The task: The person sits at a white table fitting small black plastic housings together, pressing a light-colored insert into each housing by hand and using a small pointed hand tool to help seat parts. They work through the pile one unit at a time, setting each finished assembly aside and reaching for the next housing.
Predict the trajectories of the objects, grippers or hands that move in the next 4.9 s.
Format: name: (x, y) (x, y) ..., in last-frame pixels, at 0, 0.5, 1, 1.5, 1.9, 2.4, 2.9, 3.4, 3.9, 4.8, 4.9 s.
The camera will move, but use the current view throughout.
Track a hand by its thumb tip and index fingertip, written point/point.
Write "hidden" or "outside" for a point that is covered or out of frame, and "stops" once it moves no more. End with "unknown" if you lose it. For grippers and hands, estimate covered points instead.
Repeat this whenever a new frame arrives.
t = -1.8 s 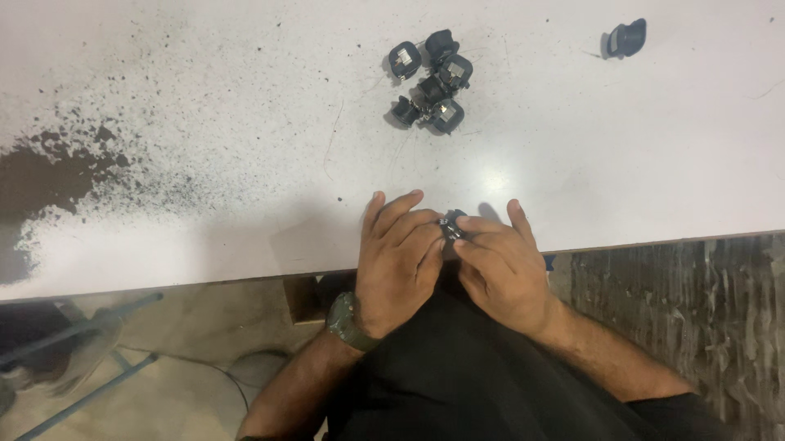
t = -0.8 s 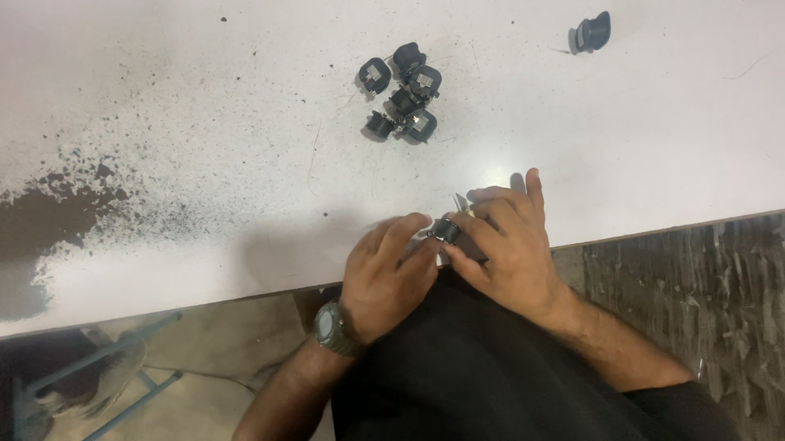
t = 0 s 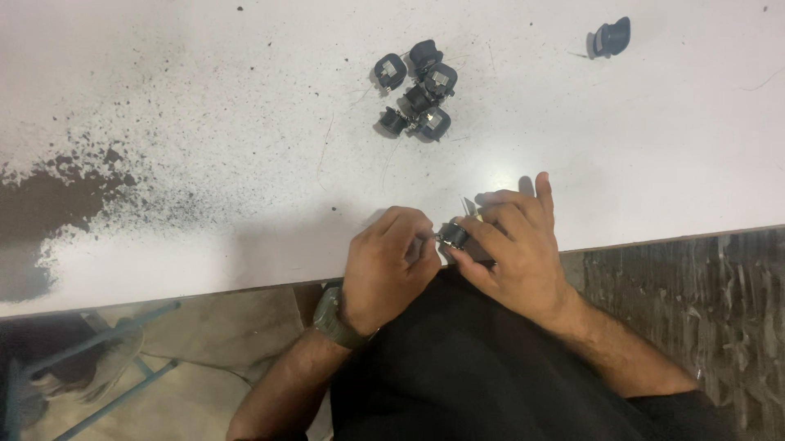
small pointed blade tool: (475, 213) (474, 269) (480, 268) (480, 266) (474, 260) (532, 170) (473, 207) (479, 208) (472, 209) (472, 267) (471, 268)
small black plastic housing: (453, 234) (457, 237) (459, 236) (458, 233) (462, 230) (601, 63) stops
small black plastic housing: (433, 123) (433, 123) (433, 123) (433, 123) (433, 123) (424, 118) (454, 229) (439, 234) (442, 229) stops
small black plastic housing: (392, 121) (392, 121) (392, 121) (392, 121) (392, 121) (373, 83) (330, 54) stops
left hand: (432, 240)/(427, 231) (446, 254)/(435, 249) (448, 258)/(442, 247) (448, 250)/(444, 240) (451, 247)/(448, 239) (446, 123)/(415, 119) (448, 255)/(448, 228) (431, 259)/(431, 243) (429, 255)/(423, 247) (436, 247)/(435, 242) (437, 241)/(433, 236)
right hand: (455, 251)/(459, 221) (465, 266)/(473, 256) (470, 263)/(473, 253) (468, 263)/(473, 251) (470, 263)/(469, 253) (537, 197)/(528, 183) (459, 254)/(458, 216) (454, 254)/(462, 218) (452, 246)/(455, 214) (458, 258)/(459, 249) (457, 260)/(458, 251)

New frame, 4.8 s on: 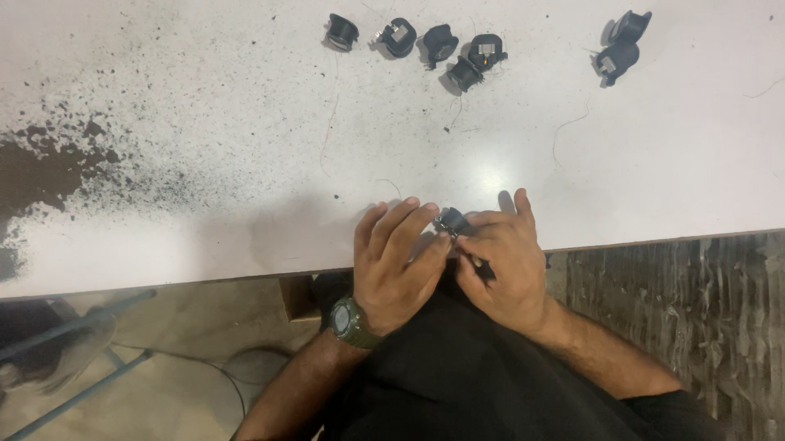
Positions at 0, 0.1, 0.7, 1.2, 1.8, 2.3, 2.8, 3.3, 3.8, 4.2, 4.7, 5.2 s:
small pointed blade tool: (476, 261) (475, 262) (484, 231) (493, 204) (474, 211) (473, 212) (477, 274) (562, 190) (577, 178) (729, 182) (750, 180) (716, 149)
small black plastic housing: (450, 222) (452, 223) (446, 226) (450, 224) (448, 229) (448, 233) (455, 237) (622, 78) stops
small black plastic housing: (462, 74) (462, 74) (462, 74) (462, 74) (462, 74) (462, 74) (462, 74) (462, 74) (437, 173) (450, 129) stops
large black notched ring: hidden hidden hidden hidden hidden hidden hidden hidden outside outside outside (83, 188)
left hand: (441, 240)/(442, 234) (443, 234)/(440, 229) (435, 240)/(435, 235) (436, 246)/(419, 224) (424, 239)/(422, 242) (427, 241)/(422, 234) (440, 251)/(431, 249) (464, 143)/(438, 98) (428, 185)/(443, 146) (626, 179)/(663, 83) outside (147, 177)/(15, 131)
right hand: (462, 252)/(465, 243) (461, 254)/(463, 245) (463, 250)/(458, 250) (476, 238)/(474, 213) (453, 248)/(459, 219) (455, 251)/(460, 222) (464, 266)/(471, 258) (559, 195)/(572, 187) (578, 203)/(560, 189) (731, 186)/(759, 172) (753, 179)/(768, 183) (703, 151)/(715, 146)

